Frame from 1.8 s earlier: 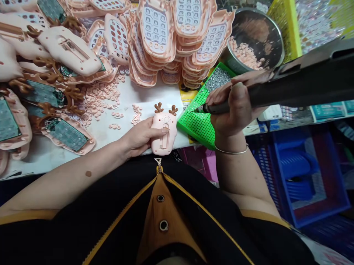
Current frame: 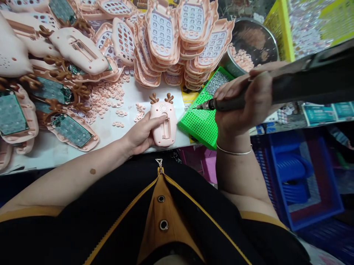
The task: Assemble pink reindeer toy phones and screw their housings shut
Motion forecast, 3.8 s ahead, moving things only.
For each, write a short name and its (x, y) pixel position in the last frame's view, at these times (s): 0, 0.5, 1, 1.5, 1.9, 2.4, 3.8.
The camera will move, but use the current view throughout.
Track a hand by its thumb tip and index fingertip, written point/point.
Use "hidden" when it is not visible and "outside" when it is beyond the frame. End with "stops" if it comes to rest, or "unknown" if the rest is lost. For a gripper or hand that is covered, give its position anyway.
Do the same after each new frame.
black electric screwdriver: (282, 87) (277, 81) (280, 90) (273, 144) (270, 143) (279, 90) hidden
right hand: (264, 70)/(254, 77) (231, 82)/(224, 82) (253, 80)/(241, 85) (231, 145)/(228, 129) (205, 148)/(209, 142) (257, 79)/(248, 82) unknown

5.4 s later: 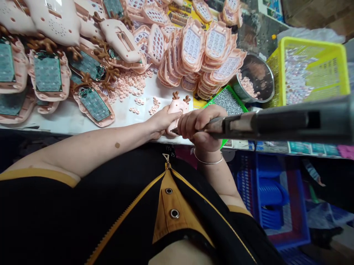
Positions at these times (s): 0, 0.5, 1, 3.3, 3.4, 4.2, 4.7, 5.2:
assembled pink reindeer toy phone: hidden (177, 115) (177, 116) (176, 111) (178, 114) (128, 128) hidden hidden
black electric screwdriver: (265, 124) (268, 122) (270, 120) (345, 148) stops
pink housing half with green circuit board: (94, 105) (94, 105) (94, 105) (94, 105) (94, 105) (94, 105) (97, 111) (115, 112)

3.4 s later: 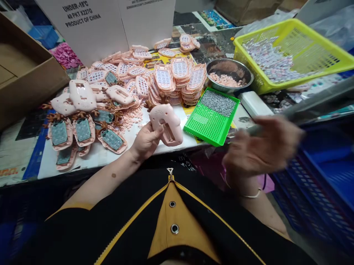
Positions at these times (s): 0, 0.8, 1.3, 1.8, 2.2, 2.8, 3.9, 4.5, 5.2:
assembled pink reindeer toy phone: (166, 124) (136, 147) hidden hidden hidden hidden hidden hidden hidden
pink housing half with green circuit board: (112, 140) (112, 140) (115, 144) (126, 139) (112, 150) (102, 161) (122, 153) (132, 150) (134, 151)
brown plastic antler piece: hidden hidden hidden hidden hidden hidden (142, 133) (144, 123) (136, 133)
left hand: (167, 126)/(165, 123) (136, 152)/(137, 145) (75, 164)/(75, 156) (105, 144)/(105, 136) (106, 155)/(119, 138) (104, 158)/(111, 148) (121, 146)/(138, 139) (119, 131)/(144, 138) (120, 131)/(146, 135)
right hand: (224, 131)/(250, 116) (141, 156)/(144, 147) (122, 147)/(127, 139) (127, 139)/(135, 141) (114, 150)/(124, 151) (109, 140)/(110, 135) (143, 138)/(140, 134) (144, 125)/(150, 121) (135, 134)/(143, 133)

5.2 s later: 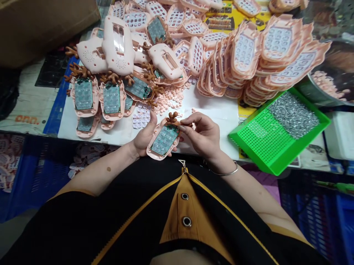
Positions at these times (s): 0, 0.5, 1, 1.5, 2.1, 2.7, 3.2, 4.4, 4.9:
left hand: (154, 109)/(183, 124) (155, 111)/(183, 127) (158, 113)/(184, 135) (157, 113)/(184, 136) (154, 109)/(182, 132) (155, 111)/(183, 134) (157, 111)/(181, 139) (157, 112)/(181, 134) (156, 112)/(182, 130)
right hand: (178, 125)/(184, 124) (177, 126)/(184, 125) (170, 122)/(172, 116) (171, 117)/(172, 118) (184, 126)/(180, 124) (180, 117)/(175, 116) (169, 117)/(173, 118) (187, 129)/(185, 123) (186, 119)/(179, 112)

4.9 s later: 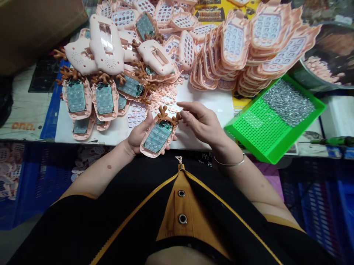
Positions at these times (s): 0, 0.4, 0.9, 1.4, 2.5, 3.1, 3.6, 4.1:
brown plastic antler piece: (169, 118) (173, 117) (206, 107) (174, 118) (173, 110) (169, 115) stops
right hand: (178, 115)/(172, 108) (184, 117)/(178, 110) (214, 98)/(211, 102) (173, 117)/(169, 118) (177, 116)/(176, 110) (175, 119)/(172, 117) (172, 111)/(168, 106) (168, 115)/(162, 110)

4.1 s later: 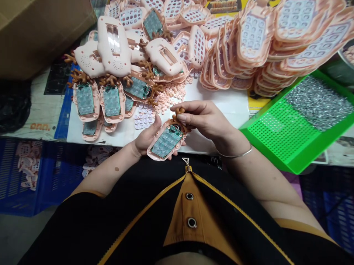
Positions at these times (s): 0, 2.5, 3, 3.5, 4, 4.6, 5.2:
pink housing half with green circuit board: (166, 141) (167, 134) (175, 101) (172, 99) (174, 116) (177, 113) (188, 113)
brown plastic antler piece: (179, 119) (175, 104) (171, 65) (160, 56) (168, 73) (178, 80) (202, 85)
pink front shell with keypad: (254, 33) (254, 33) (252, 24) (194, 89) (199, 113) (195, 116) (202, 114)
left hand: (159, 112)/(185, 134) (150, 109)/(177, 120) (158, 69)/(188, 89) (149, 64)/(181, 78) (156, 75)/(187, 95) (193, 88)/(184, 99) (225, 110)/(194, 109)
right hand: (176, 119)/(169, 113) (165, 105)/(160, 94) (242, 52)/(232, 57) (193, 116)/(187, 114) (216, 108)/(182, 109) (195, 127)/(183, 109) (188, 129)/(184, 107)

